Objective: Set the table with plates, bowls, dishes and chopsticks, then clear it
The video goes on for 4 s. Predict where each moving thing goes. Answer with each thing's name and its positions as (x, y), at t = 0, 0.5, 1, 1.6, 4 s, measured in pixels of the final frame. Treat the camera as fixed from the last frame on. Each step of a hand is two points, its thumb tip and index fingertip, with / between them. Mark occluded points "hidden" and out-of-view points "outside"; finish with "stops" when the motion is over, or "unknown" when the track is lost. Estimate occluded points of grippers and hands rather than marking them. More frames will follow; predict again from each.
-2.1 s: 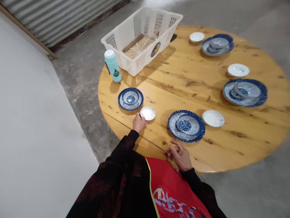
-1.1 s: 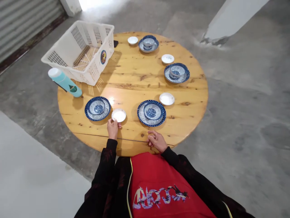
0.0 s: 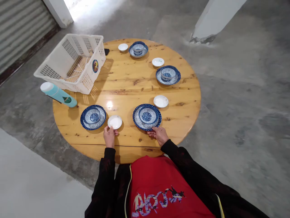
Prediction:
left hand: (113, 125)/(111, 126) (113, 125)/(111, 126) (113, 125)/(111, 126) (112, 126)/(110, 126) (116, 139)/(115, 139)
right hand: (150, 127)/(152, 128) (151, 127)/(154, 128) (151, 126)/(154, 128) (165, 108)/(166, 110) unknown

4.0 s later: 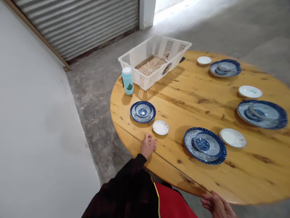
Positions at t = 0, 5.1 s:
left hand: (155, 138)/(153, 138) (278, 31)/(273, 34)

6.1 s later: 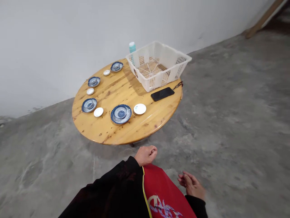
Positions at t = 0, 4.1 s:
left hand: (154, 154)/(157, 155) (143, 128)/(144, 128)

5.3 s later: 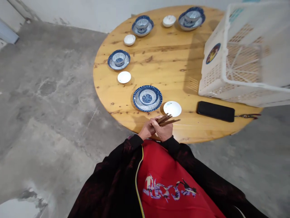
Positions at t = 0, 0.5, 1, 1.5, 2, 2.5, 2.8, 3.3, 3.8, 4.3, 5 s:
bundle of wooden chopsticks: (164, 120) (165, 119) (164, 117) (165, 119) (164, 115) (168, 112) (164, 111) (142, 101) (147, 107) (148, 107) (160, 105)
pair of wooden chopsticks: hidden hidden hidden hidden hidden hidden hidden (209, 112) (180, 117) (176, 115) (178, 114)
right hand: (151, 119)/(153, 122) (152, 116)/(153, 121) (160, 120)/(165, 115) (165, 120)/(171, 118) (167, 116)/(168, 117) (183, 100)/(184, 105) (182, 100)/(183, 105) (221, 106)/(225, 108) (183, 116)/(186, 116) (181, 112)/(182, 113) (185, 110)/(185, 112)

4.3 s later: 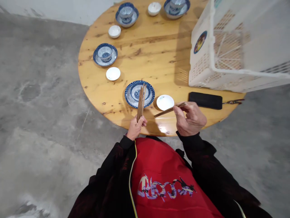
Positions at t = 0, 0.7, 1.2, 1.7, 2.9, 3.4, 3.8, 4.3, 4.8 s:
bundle of wooden chopsticks: (141, 105) (153, 101) (155, 106) (162, 108) (161, 109) (161, 110) (161, 110) (164, 110) (166, 111)
left hand: (145, 115)/(145, 122) (154, 112)/(154, 117) (162, 123)/(155, 121) (162, 122)/(156, 127) (164, 116)/(158, 117) unknown
right hand: (175, 107)/(176, 108) (178, 105)/(178, 106) (171, 103)/(172, 107) (174, 99)/(176, 98) (155, 110)/(157, 111) (165, 115)/(166, 107) (180, 109)/(176, 109) (173, 112)/(175, 110) (177, 109)/(178, 108)

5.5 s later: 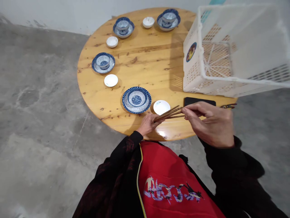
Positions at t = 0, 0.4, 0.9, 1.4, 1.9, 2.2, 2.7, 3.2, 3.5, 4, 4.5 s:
bundle of wooden chopsticks: (166, 115) (163, 117) (158, 119) (162, 120) (156, 120) (145, 108) (139, 111) (143, 111) (154, 115) (151, 117) (149, 114)
pair of wooden chopsticks: hidden (186, 109) (181, 110) (183, 111) (213, 100) (222, 102) (170, 114) (187, 110) (176, 112) (160, 112) (158, 110)
left hand: (164, 121)/(163, 119) (161, 122)/(162, 119) (164, 130)/(156, 137) (166, 133)/(159, 139) (159, 131)/(153, 137) (153, 117)/(153, 123) (147, 120)/(146, 125) (147, 120)/(148, 120) (154, 125)/(151, 121) (154, 127)/(152, 126) (157, 124)/(155, 128)
right hand: (183, 109)/(181, 114) (208, 99)/(203, 106) (188, 102)/(189, 105) (189, 99)/(186, 102) (241, 82)/(237, 88) (240, 90)/(233, 100) (173, 111)/(169, 117) (202, 99)/(199, 104) (191, 99)/(191, 104) (166, 95)/(169, 97) (161, 93)/(163, 95)

